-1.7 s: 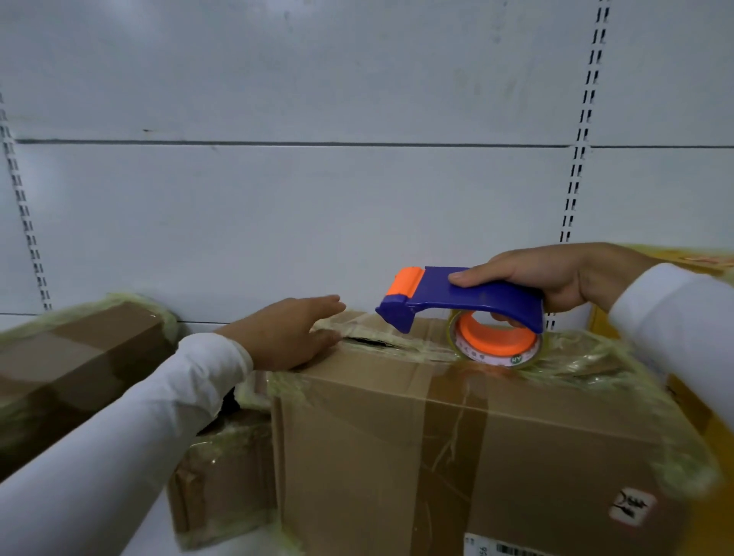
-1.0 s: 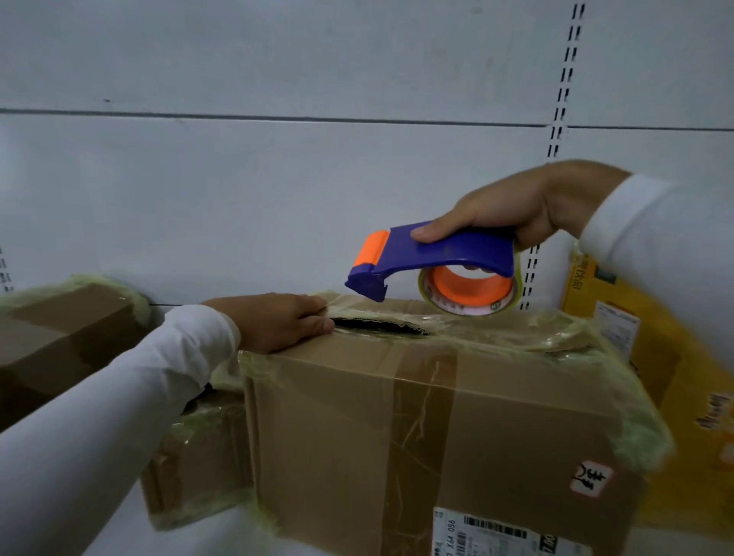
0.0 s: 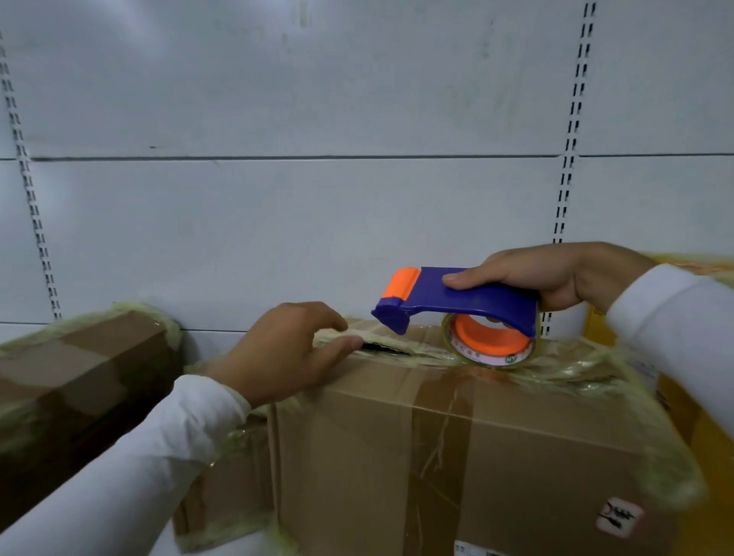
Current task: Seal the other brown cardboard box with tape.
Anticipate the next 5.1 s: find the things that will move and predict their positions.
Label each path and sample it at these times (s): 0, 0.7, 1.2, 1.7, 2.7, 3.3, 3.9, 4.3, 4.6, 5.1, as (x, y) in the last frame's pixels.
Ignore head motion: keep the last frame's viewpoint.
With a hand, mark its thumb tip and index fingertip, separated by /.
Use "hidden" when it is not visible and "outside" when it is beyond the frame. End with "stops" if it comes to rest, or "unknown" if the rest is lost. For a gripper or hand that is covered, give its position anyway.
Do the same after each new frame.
blue and orange tape dispenser: (464, 304) (471, 298) (462, 274) (479, 299) (589, 328) (679, 352) (720, 447) (673, 446) outside outside
large brown cardboard box with white labels: (473, 456) (479, 439) (476, 438) (483, 443) (457, 456) (457, 471) (451, 488) (419, 491) (445, 500) (460, 521)
left hand: (365, 335)/(353, 327) (509, 405)/(455, 387) (509, 398)/(480, 356) (384, 337)/(364, 327) (352, 338)/(374, 326) (425, 362)/(450, 347) (502, 416)/(483, 349) (464, 414)/(458, 368) (455, 408)/(470, 381) (484, 407)/(487, 364)
right hand: (448, 287)/(461, 314) (455, 281)/(465, 303) (442, 259)/(452, 279) (462, 283)/(472, 306) (560, 313)/(597, 351) (645, 329)/(701, 390) (717, 434)/(667, 449) (684, 431)/(633, 453) outside/(733, 475) outside

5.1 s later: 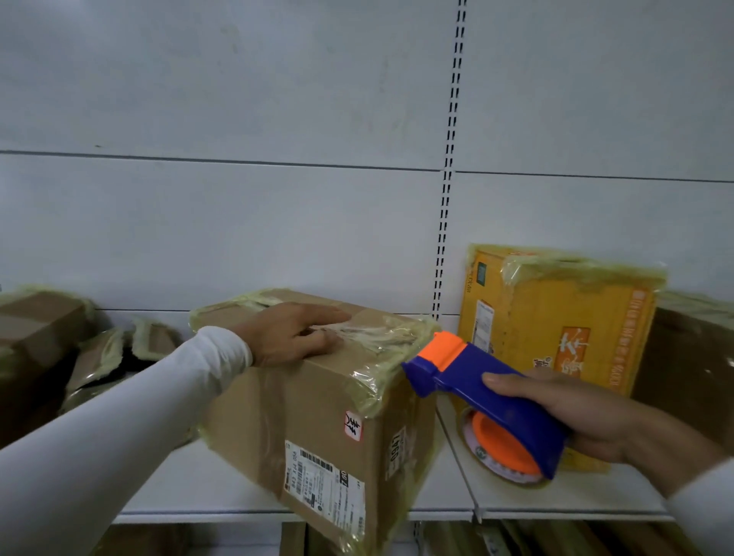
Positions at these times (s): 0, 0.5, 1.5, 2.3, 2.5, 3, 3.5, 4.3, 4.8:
blue and orange tape dispenser: (489, 397) (462, 409) (535, 470) (511, 467) (507, 477) (483, 450) (366, 481) (405, 392) (408, 395)
large brown cardboard box with white labels: (321, 410) (304, 419) (342, 425) (346, 444) (339, 445) (326, 446) stops
left hand: (343, 340)/(358, 318) (385, 396)/(386, 344) (379, 387)/(399, 349) (379, 423)/(343, 374) (365, 435)/(333, 394) (328, 397)/(327, 350) (267, 414)/(276, 430) (227, 394)/(212, 388) (263, 400)/(272, 378)
right hand: (488, 389)/(477, 414) (456, 398)/(446, 423) (507, 460)/(546, 475) (501, 464)/(520, 472) (514, 484)/(507, 479) (494, 465)/(478, 451) (370, 491)/(377, 475) (379, 385)/(430, 400) (381, 391)/(417, 403)

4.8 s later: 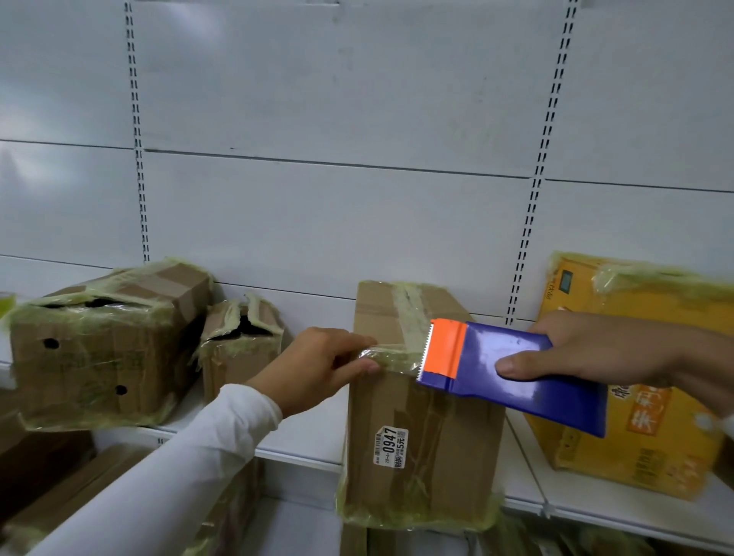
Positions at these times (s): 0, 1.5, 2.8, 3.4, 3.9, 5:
blue and orange tape dispenser: (513, 371) (621, 407) (621, 382) (593, 385) (656, 364) (591, 396)
large brown cardboard box with white labels: (422, 407) (412, 397) (435, 414) (435, 403) (419, 389) (459, 414)
left hand: (380, 362)/(381, 347) (481, 384)/(471, 345) (430, 377)/(446, 346) (470, 367)/(445, 339) (383, 342)/(397, 307) (398, 378)/(424, 343)
right hand: (493, 362)/(516, 381) (619, 405)/(621, 420) (606, 370)/(634, 394) (587, 379)/(601, 398) (657, 352)/(673, 386) (597, 393)/(591, 412)

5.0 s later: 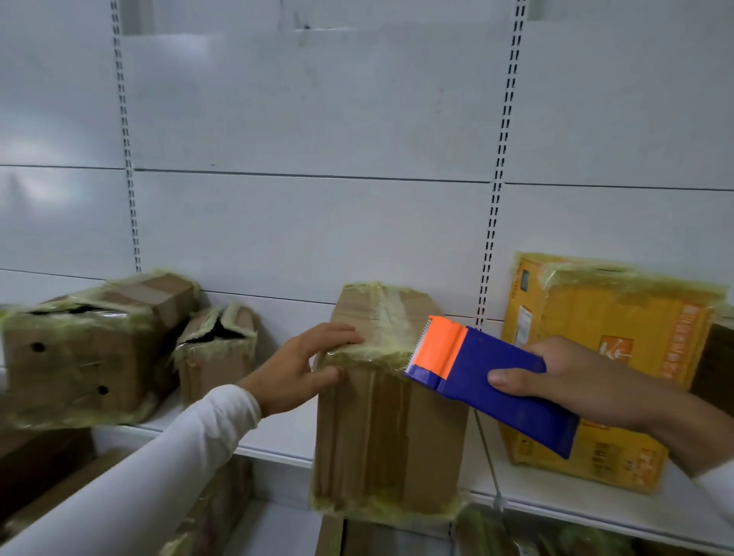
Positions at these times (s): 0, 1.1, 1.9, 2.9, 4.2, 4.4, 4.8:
blue and orange tape dispenser: (493, 382) (382, 369) (415, 376) (453, 358) (507, 374) (492, 370) (507, 377)
large brown cardboard box with white labels: (390, 404) (370, 404) (370, 404) (370, 404) (372, 398) (368, 397) (357, 395)
left hand: (337, 371)/(362, 339) (294, 337)/(319, 348) (280, 325)/(284, 340) (302, 339)/(292, 343) (355, 360)/(356, 341) (392, 377)/(400, 326) (397, 387)/(407, 341)
right hand: (488, 377)/(500, 397) (384, 368)/(389, 370) (411, 368)/(426, 379) (435, 343)/(464, 366) (495, 374)/(508, 387) (483, 370)/(492, 380) (513, 369)/(526, 389)

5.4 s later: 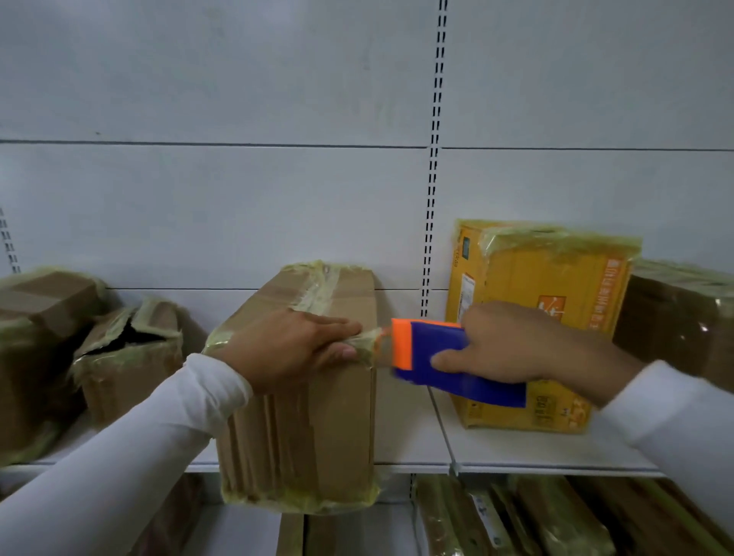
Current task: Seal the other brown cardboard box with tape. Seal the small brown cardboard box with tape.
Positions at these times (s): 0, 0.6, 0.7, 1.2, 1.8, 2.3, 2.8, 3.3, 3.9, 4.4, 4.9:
blue and orange tape dispenser: (456, 361) (462, 375) (462, 371) (495, 322) (462, 286) (141, 323) (192, 327) (193, 321) (155, 329) (140, 327) (119, 335)
large brown cardboard box with white labels: (300, 387) (296, 387) (296, 388) (331, 390) (382, 382) stops
small brown cardboard box: (131, 365) (131, 365) (131, 365) (131, 365) (131, 365) (131, 365) (124, 364) (150, 376) (131, 392) (116, 392) (116, 392)
left hand: (353, 348)/(369, 321) (385, 337)/(357, 334) (397, 351)/(366, 330) (338, 365)/(321, 332) (312, 357)/(296, 306) (66, 390)/(81, 347) (135, 347)/(137, 316) (113, 347)/(132, 344) (113, 380)/(161, 339) (116, 314)/(141, 301) (105, 318)/(113, 326)
right hand: (441, 363)/(475, 353) (443, 370)/(472, 376) (444, 366)/(472, 374) (489, 309)/(506, 336) (437, 274)/(470, 315) (127, 316)/(172, 347) (187, 320)/(215, 342) (193, 310)/(205, 337) (147, 314)/(169, 347) (118, 326)/(160, 333) (103, 334)/(140, 334)

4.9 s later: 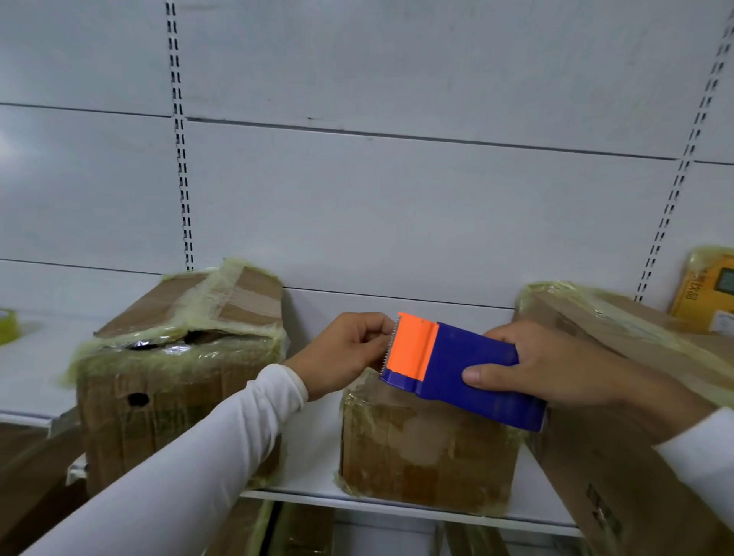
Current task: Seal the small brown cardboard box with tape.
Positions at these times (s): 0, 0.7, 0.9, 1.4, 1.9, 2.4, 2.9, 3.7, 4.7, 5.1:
blue and orange tape dispenser: (463, 370) (502, 351) (509, 355) (528, 358) (532, 368) (532, 374) (496, 376) (508, 397) (539, 379) (503, 419)
small brown cardboard box: (430, 441) (430, 441) (430, 441) (430, 441) (430, 441) (430, 441) (411, 426) (389, 419) (369, 407) (368, 401)
left hand: (395, 338)/(404, 349) (360, 328)/(363, 334) (345, 331)/(350, 336) (333, 344)/(338, 354) (356, 366)/(343, 371) (372, 372)/(388, 369) (365, 348)/(376, 330) (380, 349)/(391, 337) (384, 355)/(393, 348) (409, 374)/(414, 348)
right hand: (466, 371)/(472, 368) (488, 343)/(514, 360) (506, 347)/(532, 365) (506, 354)/(529, 363) (509, 359)/(527, 373) (513, 365)/(528, 380) (474, 363)/(508, 388) (496, 384)/(502, 415) (515, 370)/(547, 411) (484, 404)/(494, 431)

